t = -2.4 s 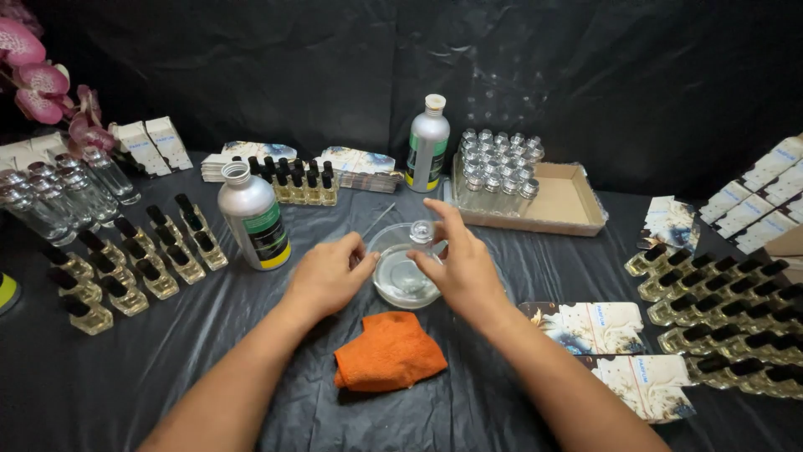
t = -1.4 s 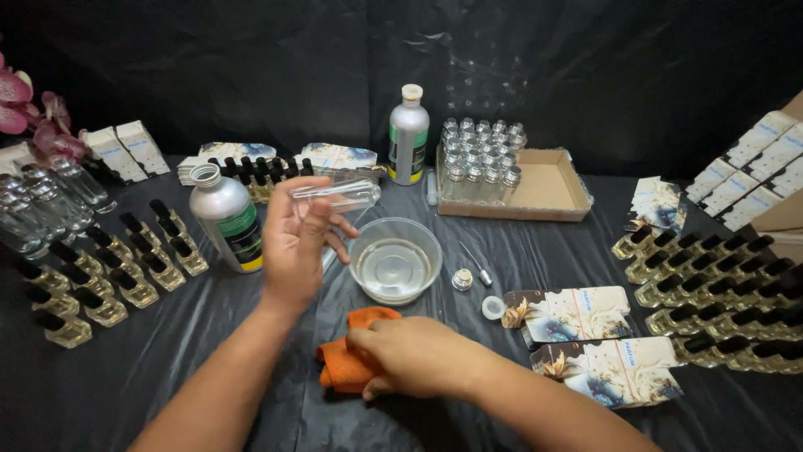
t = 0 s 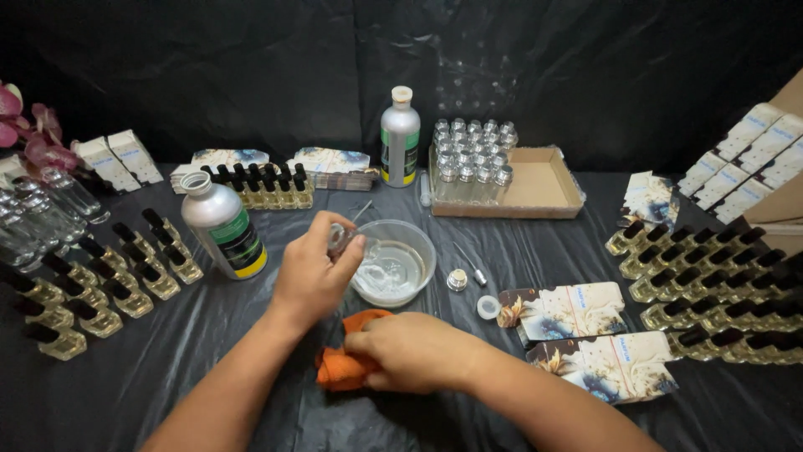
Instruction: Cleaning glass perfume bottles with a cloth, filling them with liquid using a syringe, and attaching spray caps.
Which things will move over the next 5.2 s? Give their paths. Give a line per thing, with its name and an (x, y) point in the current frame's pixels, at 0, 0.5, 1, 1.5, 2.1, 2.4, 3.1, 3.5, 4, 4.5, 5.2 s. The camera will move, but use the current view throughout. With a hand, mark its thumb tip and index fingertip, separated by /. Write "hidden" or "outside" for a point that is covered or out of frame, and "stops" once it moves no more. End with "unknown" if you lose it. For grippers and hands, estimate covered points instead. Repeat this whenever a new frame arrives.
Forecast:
clear glass perfume bottle: (339, 241) (338, 220) (370, 261) (370, 262) (384, 257) (367, 253) (358, 254) (359, 258) (361, 263) (353, 263) (360, 258)
orange cloth: (345, 358) (426, 221) (397, 253) (396, 254) (411, 251) (410, 239) (399, 244) (366, 255) (393, 254) (377, 257) (399, 255)
left hand: (360, 241)/(349, 237) (320, 217)/(326, 213) (359, 230)/(376, 247) (362, 232)/(361, 253) (394, 274)/(377, 251) (391, 266)/(379, 231) (375, 257)/(371, 243) (335, 216)/(352, 252) (346, 224)/(357, 261) (348, 221)/(355, 252) (360, 234)/(365, 250)
right hand: (372, 380)/(365, 359) (434, 200)/(425, 195) (405, 244)/(390, 253) (407, 238)/(393, 254) (430, 220)/(407, 231) (416, 214)/(408, 221) (412, 227)/(397, 229) (354, 271)/(356, 227) (374, 253)/(380, 246) (369, 254)/(359, 240) (376, 236)/(378, 236)

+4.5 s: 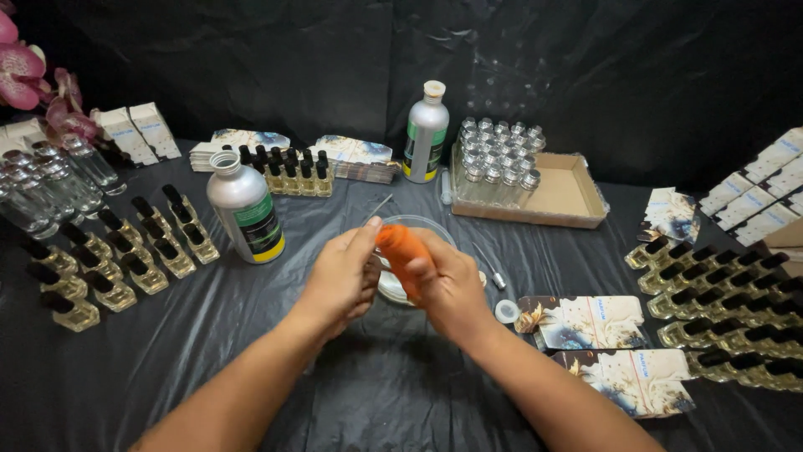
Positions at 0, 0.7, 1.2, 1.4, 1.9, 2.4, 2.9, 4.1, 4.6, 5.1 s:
orange cloth: (405, 255) (427, 254) (428, 253) (416, 257) (404, 258) (420, 259) (432, 255) (427, 258) (422, 258) (427, 253)
left hand: (379, 215)/(383, 248) (393, 231)/(394, 247) (397, 237)/(392, 235) (379, 223)/(392, 263) (383, 223)/(389, 254) (393, 231)/(383, 250) (417, 263)/(387, 269) (396, 229)/(385, 264) (392, 227)/(375, 267) (404, 244)/(386, 255)
right hand: (405, 253)/(390, 237) (410, 234)/(410, 234) (404, 248)/(413, 241) (393, 272)/(406, 242) (384, 272)/(399, 246) (408, 232)/(400, 231) (418, 229)/(412, 234) (405, 237)/(406, 231) (407, 234)/(402, 235) (417, 229)/(413, 243)

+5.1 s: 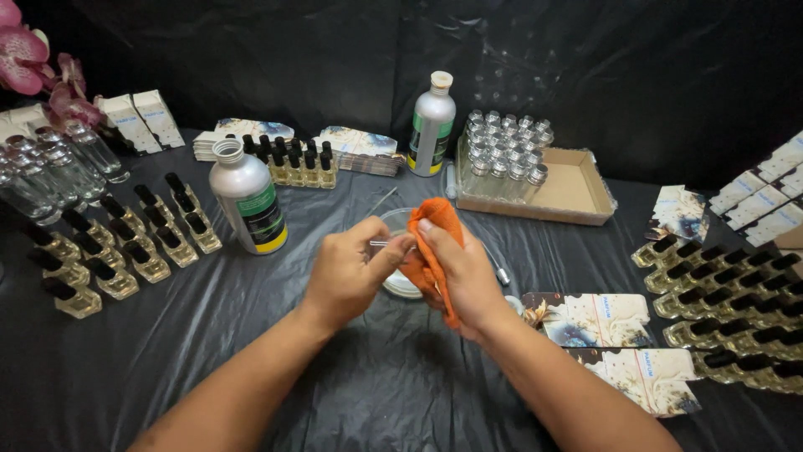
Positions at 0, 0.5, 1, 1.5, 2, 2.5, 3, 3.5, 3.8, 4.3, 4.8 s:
clear glass perfume bottle: (391, 247) (388, 252) (387, 217) (381, 235) (367, 246) (368, 246) (370, 245) (372, 243) (373, 241) (362, 237) (367, 242)
orange cloth: (433, 249) (429, 236) (425, 236) (413, 247) (404, 260) (410, 254) (418, 251) (407, 258) (419, 250) (394, 262) (410, 266)
left hand: (409, 238)/(391, 250) (406, 267)/(408, 247) (403, 227)/(404, 212) (404, 256)/(388, 218) (396, 221)/(382, 261) (397, 216)/(385, 259) (391, 221)/(382, 260) (388, 228)/(377, 275) (390, 221)/(377, 251) (380, 212)/(376, 251) (392, 231)/(392, 257)
right hand: (423, 224)/(418, 238) (418, 227)/(424, 223) (433, 229)/(431, 216) (379, 269)/(399, 219) (383, 282)/(389, 242) (387, 264)/(388, 245) (392, 248)/(399, 235) (381, 278)/(388, 237) (398, 248)/(404, 225) (410, 234)/(383, 224) (396, 265)/(396, 241)

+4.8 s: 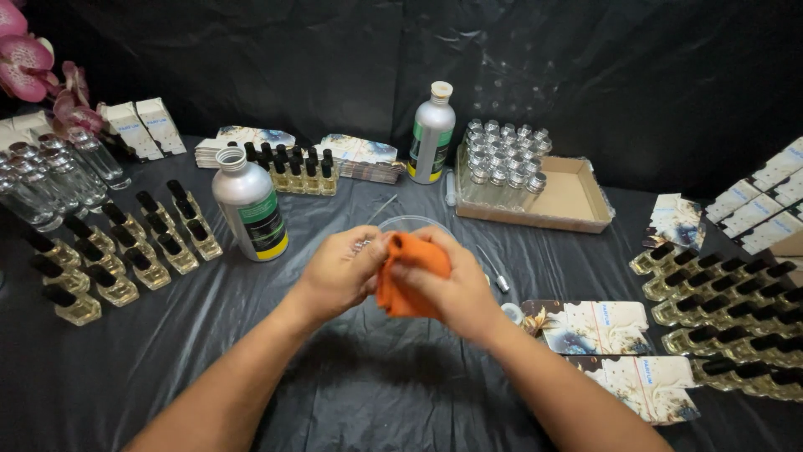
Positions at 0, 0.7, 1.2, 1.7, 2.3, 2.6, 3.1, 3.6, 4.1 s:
clear glass perfume bottle: (368, 249) (369, 250) (384, 256) (381, 256) (377, 255) (385, 254) stops
orange cloth: (410, 272) (407, 274) (433, 258) (402, 277) (420, 269) (428, 264) (435, 262) (430, 263) (429, 257)
left hand: (392, 238)/(393, 264) (391, 244)/(382, 265) (402, 254)/(386, 259) (390, 231)/(375, 266) (396, 246)/(385, 264) (397, 245)/(388, 259) (406, 254)/(388, 271) (404, 244)/(385, 257) (410, 254)/(401, 265)
right hand: (396, 272)/(397, 248) (383, 268)/(395, 247) (421, 241)/(420, 235) (387, 289)/(388, 251) (405, 254)/(408, 249) (416, 245)/(414, 242) (426, 243)/(427, 244) (443, 226)/(421, 222) (459, 233)/(437, 256)

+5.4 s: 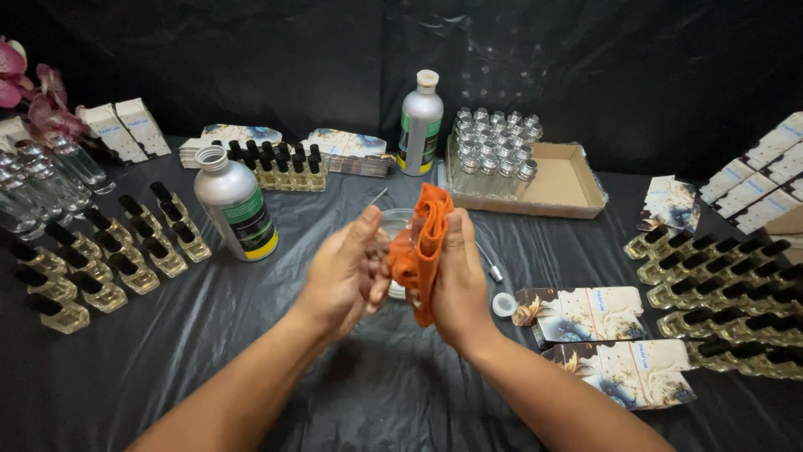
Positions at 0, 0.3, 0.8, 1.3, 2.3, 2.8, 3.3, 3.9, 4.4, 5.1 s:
clear glass perfume bottle: (380, 249) (350, 205) (358, 220) (375, 225) (371, 223) (368, 226) (369, 227) (388, 245) stops
orange cloth: (420, 251) (404, 256) (345, 347) (376, 336) stops
silver spray pump with dip tube: (494, 271) (494, 271) (494, 271) (486, 247) (470, 200) (452, 217) (452, 222) (424, 235) (423, 234) (422, 228)
left hand: (372, 205)/(382, 248) (336, 194)/(337, 203) (352, 210)/(352, 214) (380, 225)/(364, 204) (388, 235)/(364, 205) (385, 234)/(365, 211) (385, 237)/(367, 210) (406, 258)/(405, 224) stops
right hand: (459, 219)/(423, 231) (417, 234)/(411, 241) (343, 339)/(356, 320) (466, 251)/(478, 253) (465, 210)/(464, 186) (442, 223)/(449, 211) (442, 227)/(444, 214) (424, 212)/(435, 250) (425, 218)/(427, 238) (454, 217)/(470, 238)

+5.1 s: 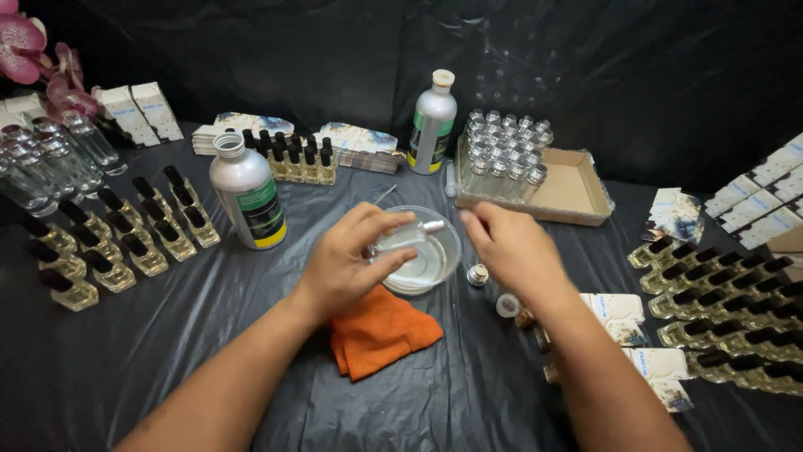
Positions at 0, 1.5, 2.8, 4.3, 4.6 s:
clear glass perfume bottle: (394, 239) (387, 236) (587, 142) hidden hidden
shiny silver bottle cap: (477, 275) (426, 230) (614, 125) hidden hidden
left hand: (413, 253)/(415, 216) (399, 250)/(403, 221) (387, 228)/(385, 205) stops
right hand: (463, 216)/(478, 239) (435, 238)/(431, 218) (593, 143)/(610, 114) (531, 192)/(542, 171) (531, 193)/(542, 167)

